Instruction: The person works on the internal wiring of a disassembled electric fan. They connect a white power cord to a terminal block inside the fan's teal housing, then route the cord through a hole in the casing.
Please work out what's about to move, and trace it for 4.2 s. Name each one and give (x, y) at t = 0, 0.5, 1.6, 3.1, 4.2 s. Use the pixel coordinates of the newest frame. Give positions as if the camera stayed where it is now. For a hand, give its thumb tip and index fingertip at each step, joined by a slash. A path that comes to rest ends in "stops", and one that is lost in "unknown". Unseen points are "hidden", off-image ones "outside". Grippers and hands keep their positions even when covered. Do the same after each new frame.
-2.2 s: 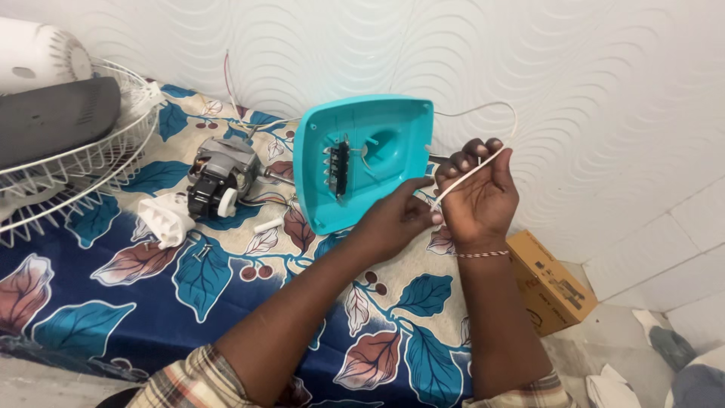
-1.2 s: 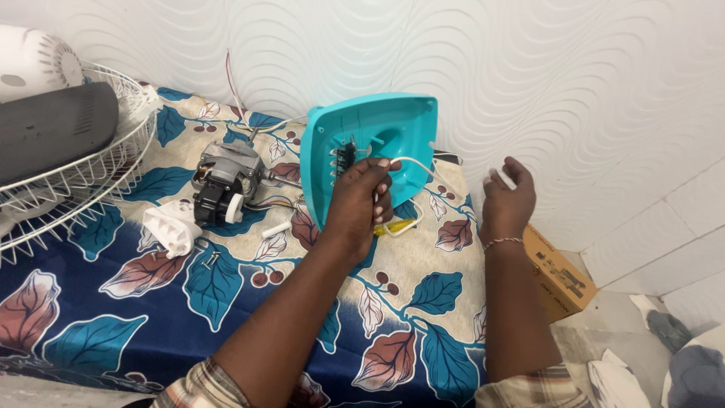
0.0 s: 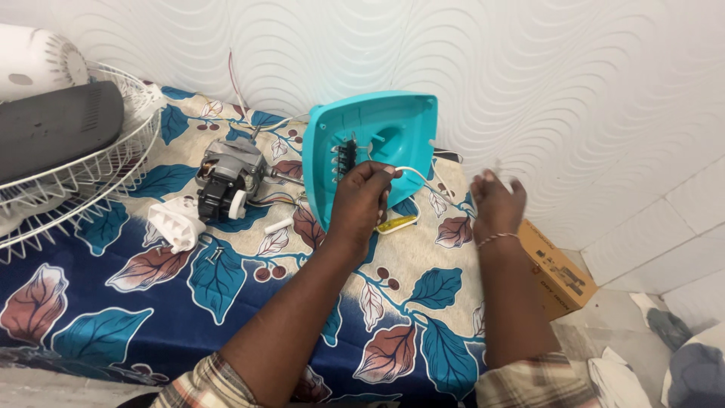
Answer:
white power cord: (420, 177) (422, 177) (472, 169) (464, 198) (450, 250)
left hand: (390, 170)/(400, 177) (393, 172)/(403, 176) (426, 204)/(428, 184) (431, 215)/(433, 198) (450, 231)/(423, 260)
right hand: (489, 176)/(511, 178) (475, 172)/(505, 154) (530, 151)/(516, 150) (521, 190)/(528, 183) (436, 204)/(454, 197)

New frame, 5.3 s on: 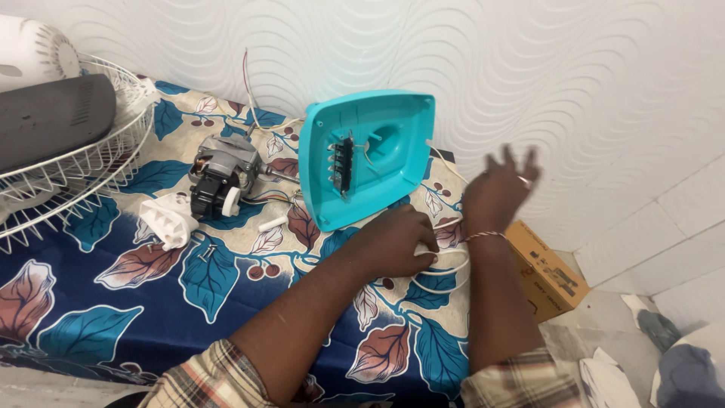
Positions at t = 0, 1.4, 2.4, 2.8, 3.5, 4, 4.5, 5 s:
white power cord: (451, 263) (428, 246) (449, 242) (419, 240) (420, 254) (413, 256) (417, 256) (418, 249)
left hand: (431, 263)/(431, 254) (416, 182)/(421, 162) (437, 202)/(428, 193) (395, 170)/(404, 166) (419, 218)/(424, 212) (402, 194)/(407, 179) (401, 172)/(399, 172) (399, 176)/(401, 185)
right hand: (489, 173)/(489, 158) (425, 183)/(405, 184) (470, 163)/(463, 148) (428, 187)/(416, 193) (439, 151)/(425, 141) (419, 166)/(408, 166) (406, 172)/(403, 177) (406, 157)/(397, 155)

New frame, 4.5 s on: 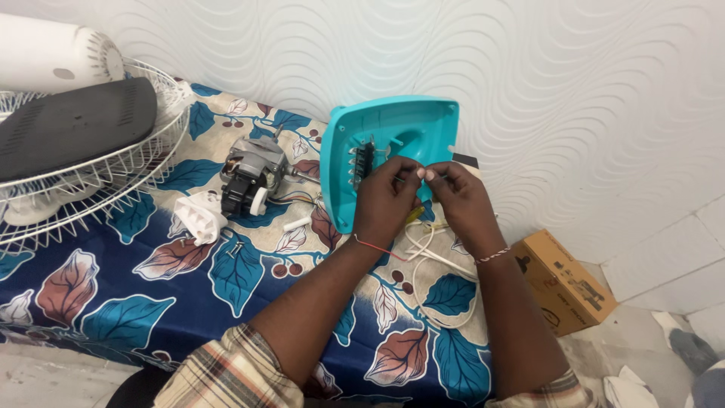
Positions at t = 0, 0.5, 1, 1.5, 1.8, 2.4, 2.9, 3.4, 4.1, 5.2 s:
white power cord: (436, 258) (437, 251) (436, 253) (437, 260) (435, 259) (432, 251) (434, 252) (439, 243) (430, 278) (433, 253)
left hand: (422, 174)/(420, 174) (420, 179)/(421, 188) (419, 177)/(422, 187) (440, 205)/(426, 212) (442, 187)/(427, 197) (399, 171)/(403, 154) (401, 164)/(399, 158) (398, 165)/(399, 159) (401, 165)/(400, 156) (396, 163)/(397, 152)
right hand: (426, 174)/(423, 179) (427, 160)/(417, 158) (420, 169)/(415, 166) (407, 167)/(413, 145) (410, 167)/(408, 140) (413, 160)/(427, 142) (417, 157)/(427, 137) (461, 146)/(461, 138) (400, 307)/(390, 279) (411, 180)/(418, 172)

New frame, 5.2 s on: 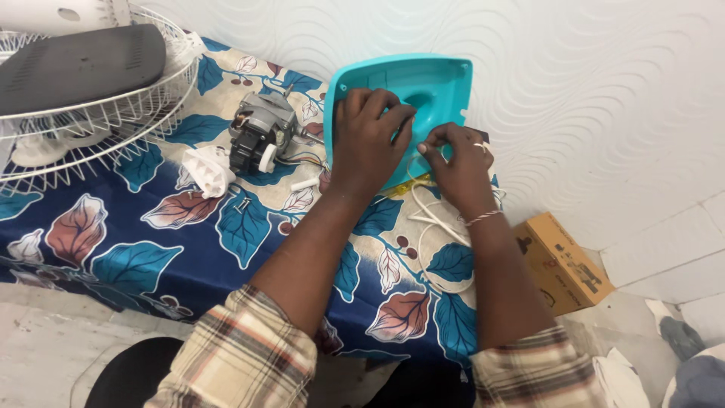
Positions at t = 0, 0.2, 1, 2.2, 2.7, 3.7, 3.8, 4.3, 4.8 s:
white power cord: (439, 227) (425, 223) (435, 226) (423, 216) (422, 218) (420, 215) (420, 215) (422, 219) (422, 221)
left hand: (409, 125)/(411, 112) (407, 124)/(408, 112) (411, 130)/(411, 121) (409, 134)/(404, 130) (407, 137)/(406, 126) (411, 138)/(412, 119) (413, 138)/(413, 119) (410, 136)/(409, 130) (398, 137)/(407, 129)
right hand: (423, 149)/(431, 141) (419, 138)/(420, 128) (406, 176)/(413, 170) (419, 133)/(420, 115) (412, 136)/(417, 126) (428, 130)/(428, 128) (423, 131)/(424, 128) (413, 133)/(423, 134) (421, 143)/(430, 139)

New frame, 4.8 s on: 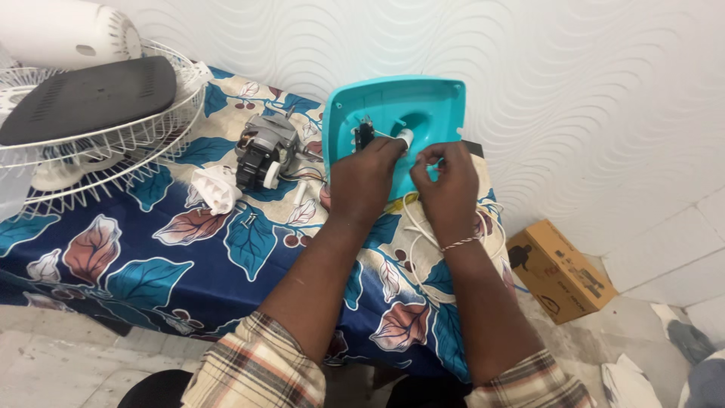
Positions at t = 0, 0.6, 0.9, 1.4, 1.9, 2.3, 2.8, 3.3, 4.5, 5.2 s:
left hand: (396, 154)/(404, 147) (408, 155)/(405, 148) (407, 152)/(404, 146) (406, 151)/(408, 133) (409, 152)/(411, 137) (412, 150)/(413, 135) (404, 153)/(406, 133) (412, 155)/(414, 141) (407, 153)/(409, 143) (406, 153)/(409, 145)
right hand: (418, 159)/(425, 156) (434, 148)/(428, 149) (416, 152)/(415, 146) (410, 156)/(416, 141) (411, 153)/(427, 145) (415, 151)/(433, 148) (411, 154)/(431, 144) (416, 151)/(432, 144) (422, 149)/(430, 137) (420, 148)/(433, 135)

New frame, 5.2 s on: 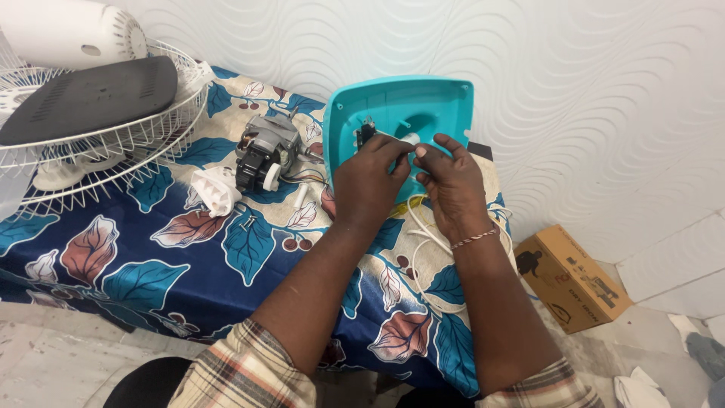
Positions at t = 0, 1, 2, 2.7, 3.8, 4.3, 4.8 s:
right hand: (422, 151)/(436, 137) (419, 147)/(417, 161) (414, 154)/(412, 155) (423, 152)/(406, 163) (418, 153)/(411, 161) (414, 154)/(420, 151) (421, 149)/(410, 156)

